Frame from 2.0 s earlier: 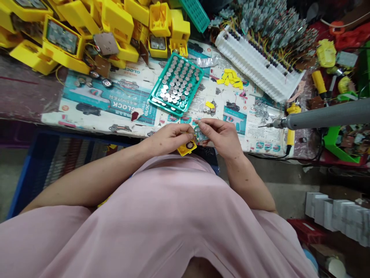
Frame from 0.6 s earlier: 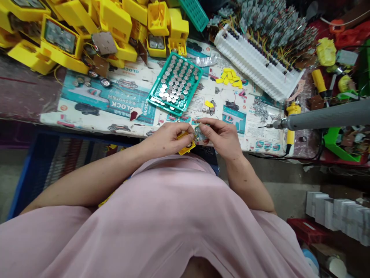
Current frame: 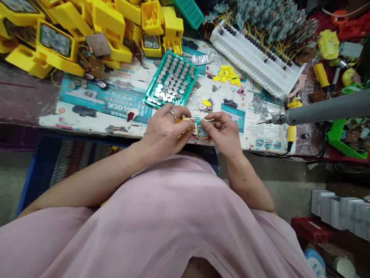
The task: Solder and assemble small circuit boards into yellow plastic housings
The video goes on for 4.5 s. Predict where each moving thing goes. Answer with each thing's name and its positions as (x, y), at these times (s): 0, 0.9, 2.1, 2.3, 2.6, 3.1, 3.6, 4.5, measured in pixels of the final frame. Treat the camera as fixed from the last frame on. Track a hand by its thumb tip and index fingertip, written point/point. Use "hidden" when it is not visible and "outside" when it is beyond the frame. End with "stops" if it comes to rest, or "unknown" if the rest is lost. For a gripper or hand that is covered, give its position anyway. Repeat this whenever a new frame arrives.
small wired circuit board: (200, 129) (197, 129) (196, 129) (196, 129) (198, 129) (198, 129) (199, 129) (185, 141)
left hand: (192, 129)/(191, 127) (191, 129)/(189, 132) (188, 127)/(186, 129) (188, 128)/(186, 131) (187, 128)/(186, 131) (188, 129)/(187, 133) (188, 130)/(186, 133) (183, 145)/(189, 135)
right hand: (200, 121)/(204, 120) (195, 121)/(200, 121) (195, 120)/(198, 121) (196, 119)/(198, 121) (201, 116)/(198, 121) (198, 119)/(196, 119) (205, 112)/(194, 119) (188, 144)/(195, 143)

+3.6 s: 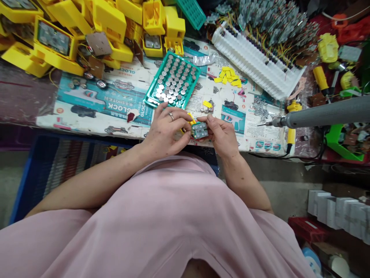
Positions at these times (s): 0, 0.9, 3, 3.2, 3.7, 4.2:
small wired circuit board: (200, 130) (186, 143) hidden hidden hidden hidden
yellow soldering gun: (293, 119) (293, 119) (293, 119) (293, 119) (317, 138) outside
left hand: (189, 132)/(187, 134) (183, 146)/(190, 136) (176, 123)/(182, 120) (192, 125)/(189, 124) (193, 120)/(184, 122) (204, 128)/(195, 128)
right hand: (207, 114)/(195, 121) (189, 146)/(196, 144) (340, 137)/(335, 133) (287, 134)/(287, 135) (295, 144)/(291, 143) (338, 214)/(334, 213)

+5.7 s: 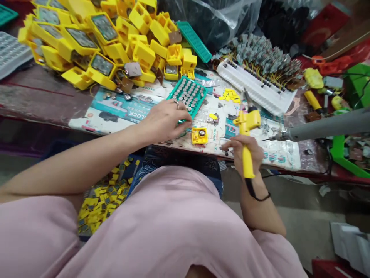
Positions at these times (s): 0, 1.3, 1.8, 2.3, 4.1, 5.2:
small wired circuit board: hidden (182, 125) hidden hidden (195, 108) hidden
yellow soldering gun: (247, 139) (233, 127) (288, 138) (264, 159) hidden (280, 174)
left hand: (190, 123)/(189, 123) (184, 128)/(184, 120) (191, 133)/(181, 134) (200, 130)/(192, 133) (198, 91)/(193, 95) (280, 49)/(276, 41)
right hand: (230, 144)/(230, 138) (208, 136)/(215, 130) (319, 154)/(304, 128) (248, 160)/(263, 143) unknown

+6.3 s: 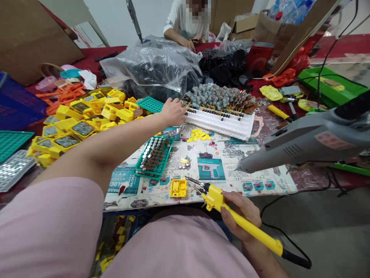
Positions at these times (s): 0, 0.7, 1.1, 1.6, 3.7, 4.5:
yellow soldering gun: (230, 211) (230, 210) (233, 209) (206, 192) (250, 213) (214, 225)
small wired circuit board: hidden hidden (171, 120) (171, 173) hidden hidden
left hand: (185, 118)/(183, 115) (179, 116)/(178, 117) (172, 109)/(168, 110) (161, 156)/(159, 156) (164, 185)/(167, 183) (164, 187)/(166, 187)
right hand: (225, 205)/(222, 197) (225, 204)/(224, 196) (222, 218)/(225, 188) (191, 189)/(190, 176) (253, 201)/(232, 185) (198, 223)/(207, 216)

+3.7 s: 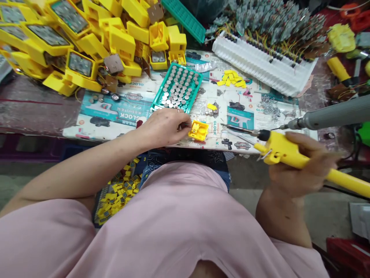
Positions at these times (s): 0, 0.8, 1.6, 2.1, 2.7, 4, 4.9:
yellow soldering gun: (301, 160) (255, 165) (258, 160) (269, 159) (268, 157) (248, 161) (264, 164)
right hand: (316, 148)/(279, 134) (231, 163)/(245, 157) (235, 160)/(245, 159) (244, 156)/(254, 153) (245, 153)/(259, 148) (230, 159)/(240, 156) (240, 163)/(249, 164)

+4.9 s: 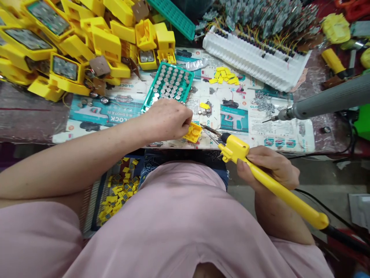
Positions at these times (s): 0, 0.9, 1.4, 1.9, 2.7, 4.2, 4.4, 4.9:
yellow soldering gun: (252, 166) hidden hidden (301, 106) stops
small wired circuit board: hidden hidden (173, 131) (174, 132) (174, 136) hidden hidden (187, 129)
left hand: (183, 125)/(183, 127) (184, 119)/(187, 111) (166, 136)/(163, 132) (169, 136)/(169, 138) (168, 140)/(164, 145) (181, 136)/(184, 128) (186, 129)/(183, 128) (185, 128)/(185, 131)

